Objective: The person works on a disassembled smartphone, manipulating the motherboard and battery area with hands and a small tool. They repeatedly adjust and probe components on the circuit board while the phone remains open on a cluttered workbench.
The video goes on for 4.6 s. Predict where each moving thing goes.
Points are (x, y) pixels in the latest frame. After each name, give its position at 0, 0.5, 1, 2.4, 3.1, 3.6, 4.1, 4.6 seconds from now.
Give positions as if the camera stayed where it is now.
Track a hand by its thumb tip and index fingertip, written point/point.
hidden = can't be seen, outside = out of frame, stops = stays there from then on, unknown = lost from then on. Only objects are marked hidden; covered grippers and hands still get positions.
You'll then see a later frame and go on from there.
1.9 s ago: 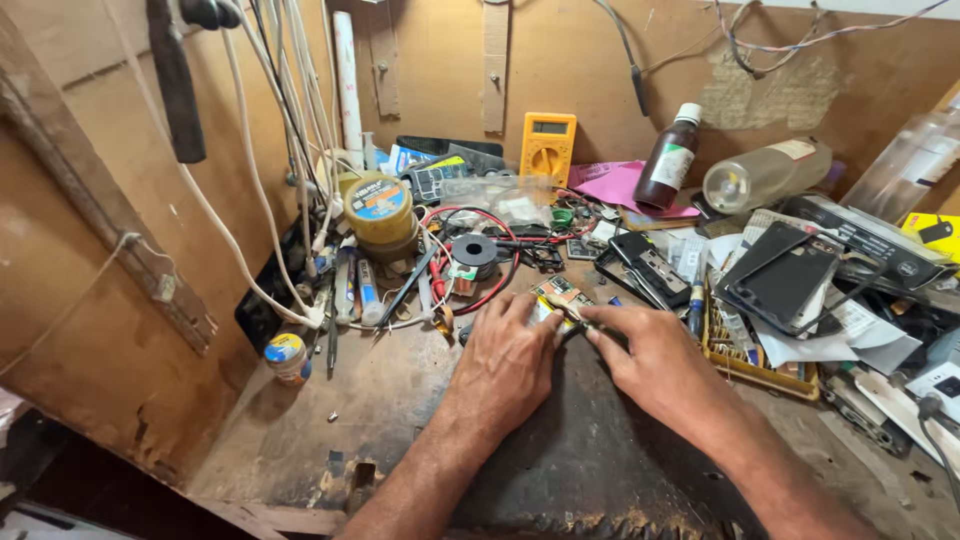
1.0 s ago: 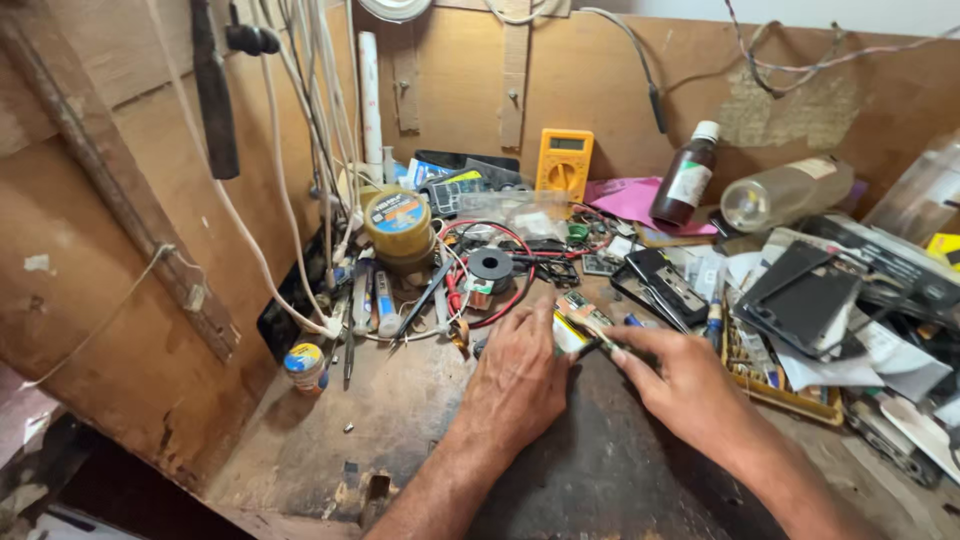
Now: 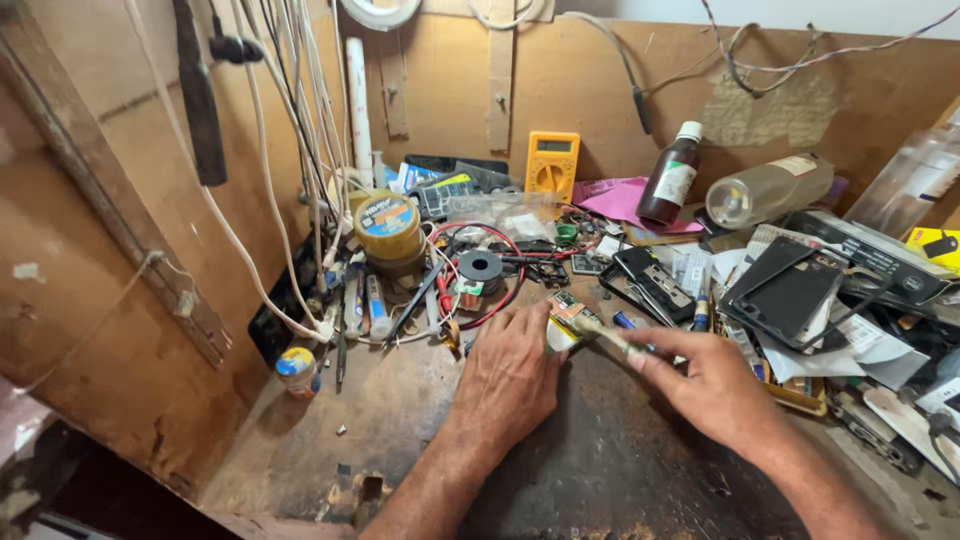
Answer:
toothbrush with green grip: (621, 347) (631, 323) (615, 344) (628, 346) (588, 333) (606, 345) (636, 318) (565, 313)
opened smartphone with exposed battery and circuit board: (557, 326) (554, 322) (552, 321) (541, 328) (539, 321) (539, 325) (541, 327) (525, 322)
left hand: (559, 359)/(544, 303) (559, 354)/(565, 320) (558, 351)/(559, 323) (556, 358)/(568, 327) (555, 357)/(566, 331) (553, 356)/(563, 330) (554, 357)/(562, 340) (553, 355)/(562, 326)
right hand: (636, 354)/(630, 331) (637, 343)/(636, 328) (619, 358)/(618, 328) (626, 357)/(631, 331) (597, 349)/(586, 322) (612, 356)/(603, 332) (653, 347)/(646, 329) (571, 329)/(562, 306)

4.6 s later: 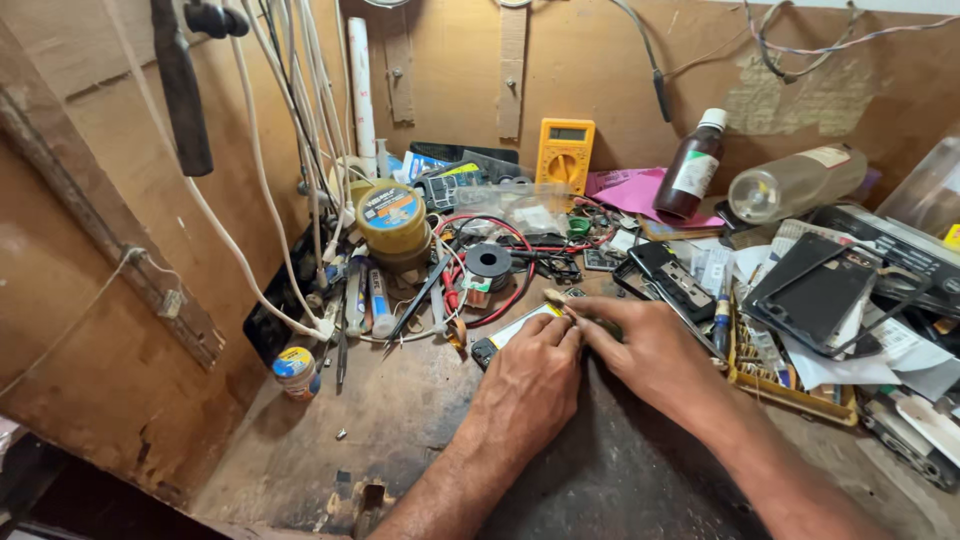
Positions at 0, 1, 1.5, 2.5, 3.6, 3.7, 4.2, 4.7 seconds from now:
toothbrush with green grip: (579, 314) (637, 309) (611, 339) (624, 353) (624, 347) (617, 343) (594, 323) (585, 316)
right hand: (586, 330)/(576, 305) (627, 322)/(627, 304) (613, 355)/(602, 324) (629, 367)/(613, 334) (629, 362)/(619, 332) (621, 362)/(612, 333) (591, 332)/(582, 312) (586, 323)/(579, 307)

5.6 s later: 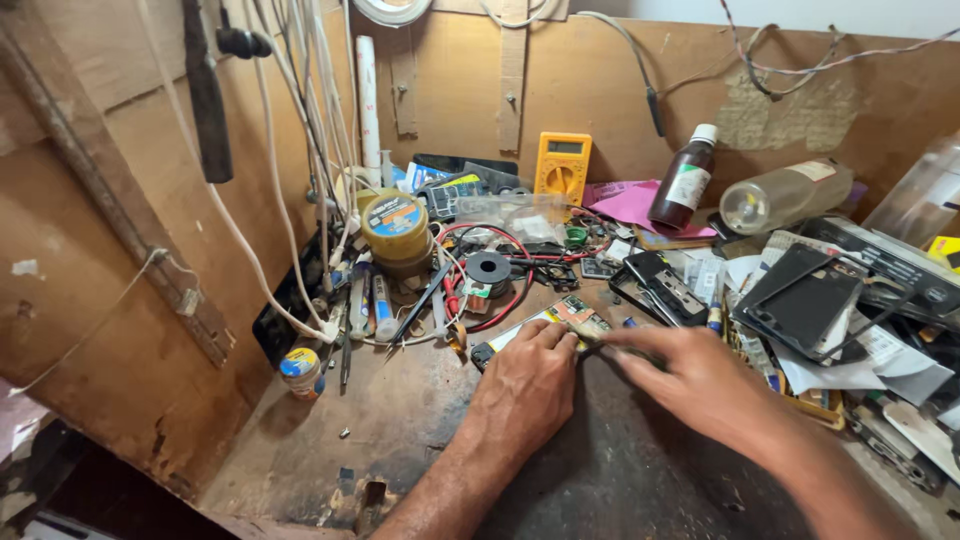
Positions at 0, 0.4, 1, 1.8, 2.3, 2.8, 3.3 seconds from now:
toothbrush with green grip: (615, 348) (601, 339) (608, 348) (641, 332) (599, 310) (607, 301) (617, 339)
right hand: (619, 362)/(605, 337) (608, 354)/(600, 328) (620, 362)/(607, 336) (653, 354)/(652, 330) (589, 336)/(617, 318) (588, 321)/(616, 314) (614, 353)/(614, 329)

